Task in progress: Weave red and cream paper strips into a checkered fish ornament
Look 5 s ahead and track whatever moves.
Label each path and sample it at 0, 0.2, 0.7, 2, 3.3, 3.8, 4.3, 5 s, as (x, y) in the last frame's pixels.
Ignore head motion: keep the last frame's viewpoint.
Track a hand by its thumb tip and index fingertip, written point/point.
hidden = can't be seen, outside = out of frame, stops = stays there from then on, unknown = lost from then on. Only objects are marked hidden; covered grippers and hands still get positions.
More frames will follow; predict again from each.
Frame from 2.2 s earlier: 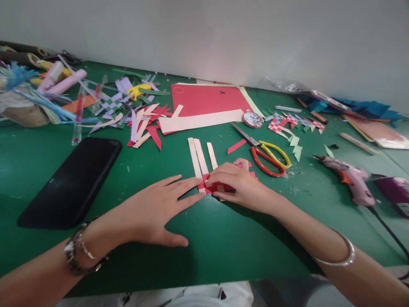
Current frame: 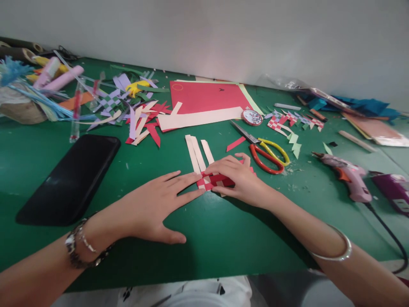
left hand: (188, 246)/(208, 190) (188, 245)/(208, 192) (187, 244)/(207, 194) (191, 228)/(202, 194) (193, 208)/(199, 184) (199, 193)/(196, 177) (204, 191)/(205, 177) (207, 188)/(207, 180)
right hand: (212, 186)/(205, 177) (210, 185)/(204, 178) (210, 186)/(204, 176) (209, 187)/(206, 183) (208, 190)/(205, 184) (203, 189)/(201, 179) (223, 203)/(212, 173) (215, 194)/(210, 176)

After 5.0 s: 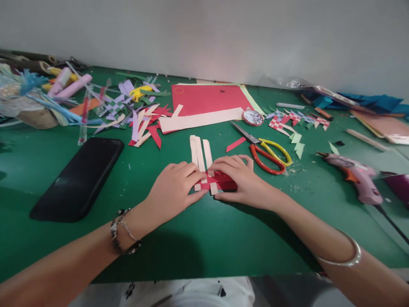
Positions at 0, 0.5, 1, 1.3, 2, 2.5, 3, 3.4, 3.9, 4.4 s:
left hand: (205, 189)/(206, 180) (205, 189)/(205, 181) (204, 189)/(205, 181) (205, 190)/(204, 182) (205, 189)/(205, 181) (198, 189)/(204, 187) (196, 190)/(205, 186) stops
right hand: (214, 194)/(209, 176) (213, 195)/(212, 178) (213, 193)/(214, 181) (212, 190)/(214, 180) (211, 184)/(213, 179) (213, 187)/(212, 178) (213, 185)/(212, 179) (214, 185)/(211, 177) (211, 191)/(205, 169) (203, 158)/(203, 146)

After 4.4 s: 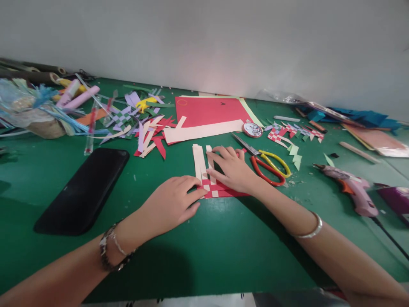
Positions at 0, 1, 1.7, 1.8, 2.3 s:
right hand: (207, 169)/(206, 157) (217, 197)/(212, 187) (216, 198)/(213, 190) (215, 198)/(212, 190) (213, 195)/(211, 189)

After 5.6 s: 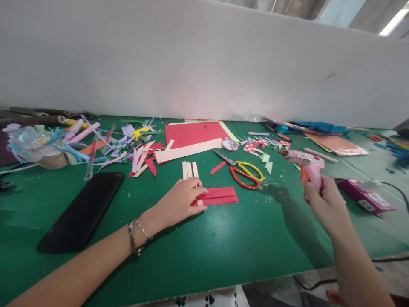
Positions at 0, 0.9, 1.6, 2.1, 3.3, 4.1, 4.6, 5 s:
red and cream woven paper strips: (207, 193) (208, 192) (202, 192) (198, 192) stops
pink hot glue gun: (309, 165) (290, 174) (258, 175) (227, 181) (230, 182) (243, 182) (237, 182) (230, 183)
left hand: (205, 207)/(206, 196) (200, 191)/(199, 196) (191, 189)/(190, 200) (185, 188)/(182, 201) (183, 188)/(189, 195) (184, 187)/(188, 196) (184, 187)/(188, 196) (184, 187)/(184, 198)
right hand: (304, 182)/(306, 181) (287, 191)/(287, 186) (251, 191)/(263, 182) (229, 196)/(234, 183) (241, 193)/(240, 185) (247, 197)/(252, 187) (247, 197)/(247, 189) (242, 196)/(240, 186)

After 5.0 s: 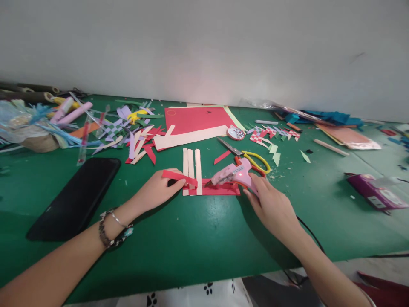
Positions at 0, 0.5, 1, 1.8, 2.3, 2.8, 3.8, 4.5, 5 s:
red and cream woven paper strips: (201, 182) (202, 183) (202, 183) (202, 182) (203, 180) (194, 177) (203, 181) stops
pink hot glue gun: (236, 174) (252, 174) (263, 177) (277, 177) (309, 183) stops
left hand: (185, 177)/(186, 189) (185, 178)/(189, 187) (186, 177)/(187, 189) (186, 178)/(184, 190) (185, 177)/(186, 189) (186, 190)/(187, 192) (191, 216)/(200, 197) stops
right hand: (248, 188)/(245, 177) (264, 191)/(261, 182) (274, 193)/(272, 186) (285, 196)/(285, 187) (301, 191)/(313, 189) (194, 174)/(195, 166) (235, 180)/(233, 178) stops

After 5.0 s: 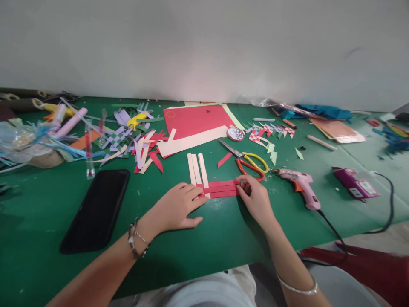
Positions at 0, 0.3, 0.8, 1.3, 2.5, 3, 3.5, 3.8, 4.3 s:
left hand: (202, 218)/(208, 201) (201, 218)/(207, 201) (201, 219)/(207, 200) (201, 219)/(207, 201) (205, 220)/(208, 196) (206, 220)/(208, 196) (206, 217)/(207, 197) (200, 200)/(200, 198) (200, 203)/(203, 201)
right hand: (239, 186)/(236, 183) (240, 187)/(236, 182) (211, 204)/(205, 192) (227, 199)/(224, 190) (218, 205)/(220, 190) (211, 209)/(212, 193) (214, 208)/(215, 191) (212, 207)/(214, 192) (217, 204)/(216, 193)

